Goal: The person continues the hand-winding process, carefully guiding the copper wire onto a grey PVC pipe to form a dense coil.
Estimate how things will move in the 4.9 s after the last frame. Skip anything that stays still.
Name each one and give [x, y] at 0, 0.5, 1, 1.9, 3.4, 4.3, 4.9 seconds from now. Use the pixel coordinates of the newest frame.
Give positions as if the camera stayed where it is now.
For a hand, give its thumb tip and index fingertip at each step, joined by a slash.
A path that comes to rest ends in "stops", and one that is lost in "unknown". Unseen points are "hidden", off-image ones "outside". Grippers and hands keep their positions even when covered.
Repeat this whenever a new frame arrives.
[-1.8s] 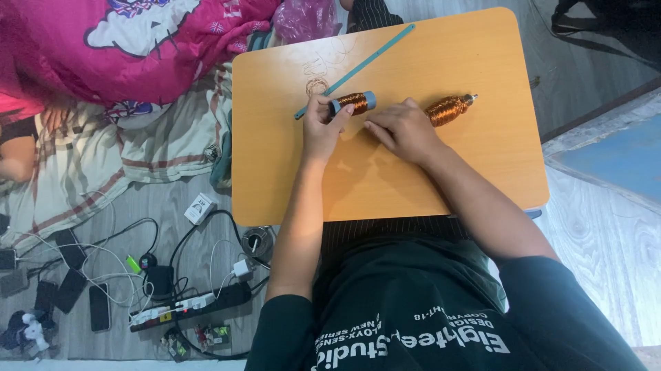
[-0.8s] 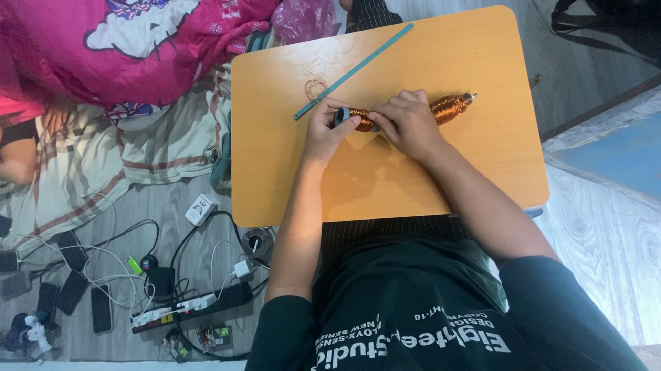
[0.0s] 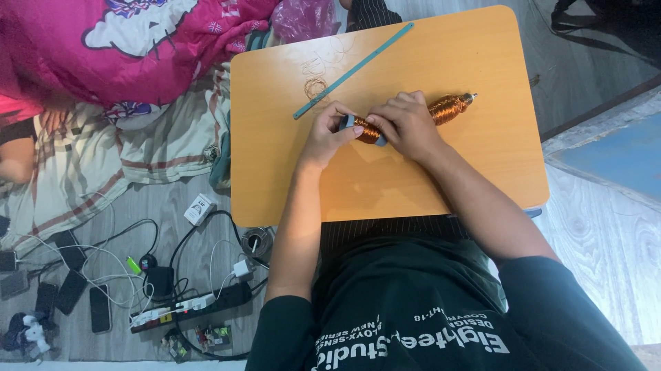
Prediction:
grey PVC pipe wound with copper wire: [365, 130] [365, 137] [359, 131] [342, 94] [346, 110] [352, 124] [351, 125]
left hand: [364, 129]/[356, 115] [359, 130]/[357, 119] [347, 124]/[353, 115] [333, 105]/[329, 97] [329, 97]/[333, 100] [344, 103]/[341, 116] [343, 103]/[343, 117]

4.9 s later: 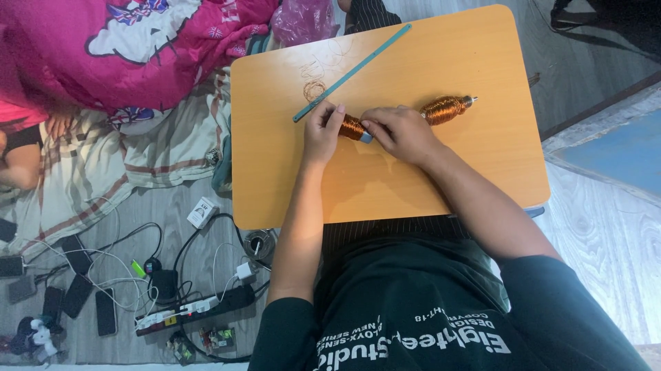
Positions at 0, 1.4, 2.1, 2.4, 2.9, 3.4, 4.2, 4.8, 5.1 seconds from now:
left hand: [342, 105]/[342, 119] [344, 115]/[346, 124] [335, 119]/[340, 116] [338, 117]/[338, 114] [346, 125]/[344, 111] [352, 128]/[349, 111] [348, 116]/[356, 108] [346, 115]/[354, 110] [347, 116]/[352, 112]
right hand: [365, 123]/[360, 118] [365, 124]/[359, 123] [370, 119]/[376, 130] [365, 131]/[374, 132] [367, 133]/[371, 133] [361, 136]/[374, 134] [358, 137]/[375, 134] stops

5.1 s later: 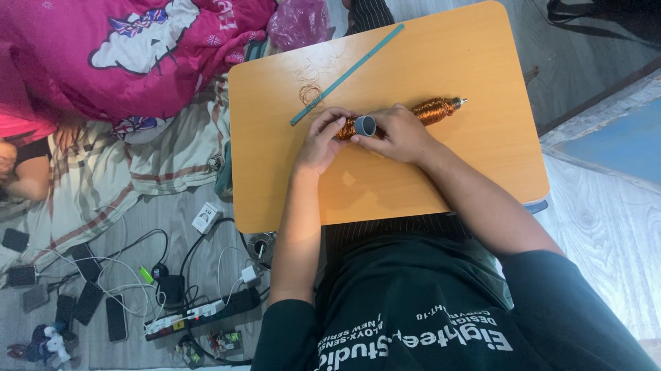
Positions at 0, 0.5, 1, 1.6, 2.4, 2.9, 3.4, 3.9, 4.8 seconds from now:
left hand: [344, 118]/[348, 114] [345, 119]/[349, 113] [345, 119]/[350, 112] [348, 122]/[351, 111] [349, 122]/[352, 110] [349, 121]/[351, 109] [348, 122]/[351, 109] [353, 125]/[359, 108] [349, 121]/[355, 101]

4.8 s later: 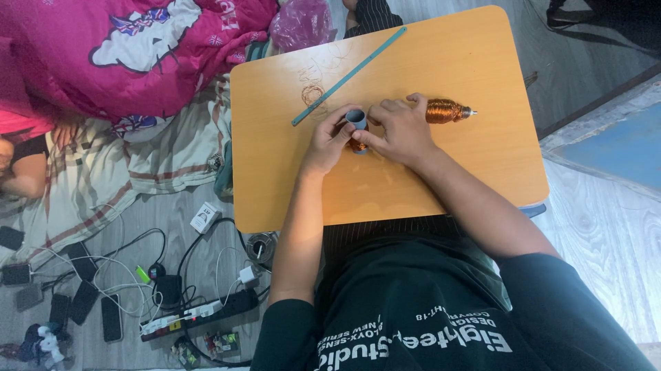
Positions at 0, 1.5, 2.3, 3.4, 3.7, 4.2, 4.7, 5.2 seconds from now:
grey PVC pipe wound with copper wire: [356, 131] [349, 113] [353, 113] [355, 105] [355, 107] [348, 115] stops
copper wire spool on metal shaft: [440, 111] [440, 111] [443, 120] [424, 114] [423, 116] [421, 117] [416, 117] [409, 120]
left hand: [352, 122]/[357, 103] [360, 119]/[348, 98] [366, 123]/[349, 103] [353, 113]/[332, 111] [349, 111]/[331, 112] [353, 117]/[343, 102] [348, 112]/[345, 100] [339, 110]/[345, 103]
right hand: [351, 134]/[378, 126] [377, 115]/[367, 111] [380, 109]/[386, 111] [366, 123]/[360, 122] [366, 122]/[363, 120] [364, 124]/[364, 125] [363, 122]/[364, 120] [360, 124]/[369, 124]

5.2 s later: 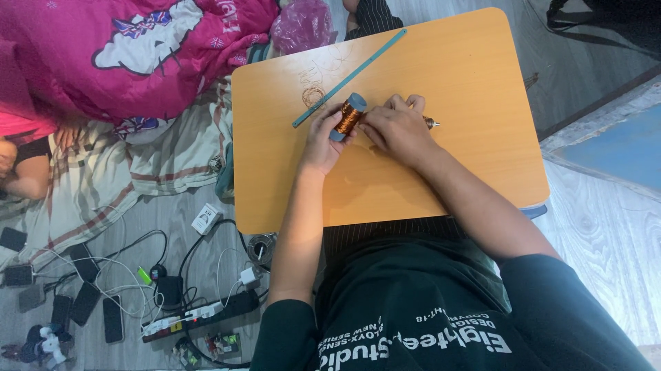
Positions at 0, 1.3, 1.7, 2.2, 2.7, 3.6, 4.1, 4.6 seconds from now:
grey PVC pipe wound with copper wire: [348, 117] [340, 132] [338, 130] [338, 133] [335, 134] [327, 142] [323, 145] [308, 142]
copper wire spool on metal shaft: [411, 122] [398, 129] [396, 124] [399, 123] [395, 114] [399, 107] [408, 98] [414, 93]
left hand: [341, 112]/[347, 105] [336, 115]/[341, 118] [334, 114]/[337, 118] [333, 116]/[337, 120] [329, 117]/[335, 120] [319, 124]/[326, 131] [314, 127]/[321, 133] [294, 123]/[305, 126]
right hand: [362, 126]/[371, 126] [375, 142]/[369, 120] [372, 124]/[374, 115] [373, 112]/[383, 112] [396, 99]/[396, 92] [390, 118]/[388, 98] [398, 90]/[395, 87] [380, 128]/[378, 124]

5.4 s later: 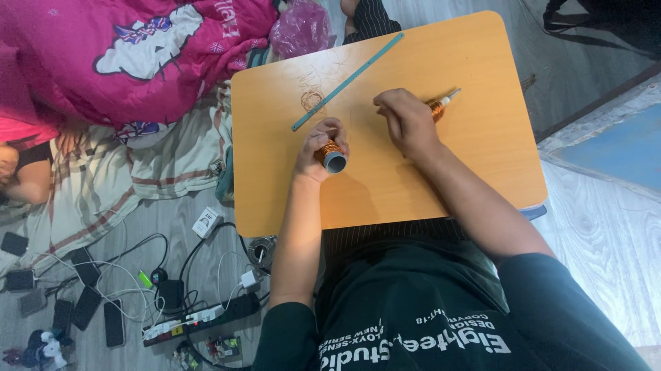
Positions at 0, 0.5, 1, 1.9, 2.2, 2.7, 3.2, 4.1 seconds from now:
grey PVC pipe wound with copper wire: [329, 157] [328, 157] [338, 162] [340, 150] [354, 156] [351, 165] [340, 155] [323, 123]
copper wire spool on metal shaft: [429, 112] [429, 145] [448, 139] [448, 139] [448, 132] [449, 132] [434, 139] [424, 141]
left hand: [326, 137]/[341, 124] [322, 139]/[340, 107] [335, 142]/[351, 135] [334, 131]/[341, 123] [356, 140]/[364, 113] [356, 156]/[368, 125] [341, 139]/[350, 123] [309, 111]/[315, 112]
right hand: [379, 103]/[372, 103] [368, 112]/[361, 114] [369, 115]/[363, 109] [395, 82]/[404, 94] [364, 100]/[366, 107] [334, 97]/[327, 107] [340, 75]/[336, 88] [385, 72]/[384, 42]

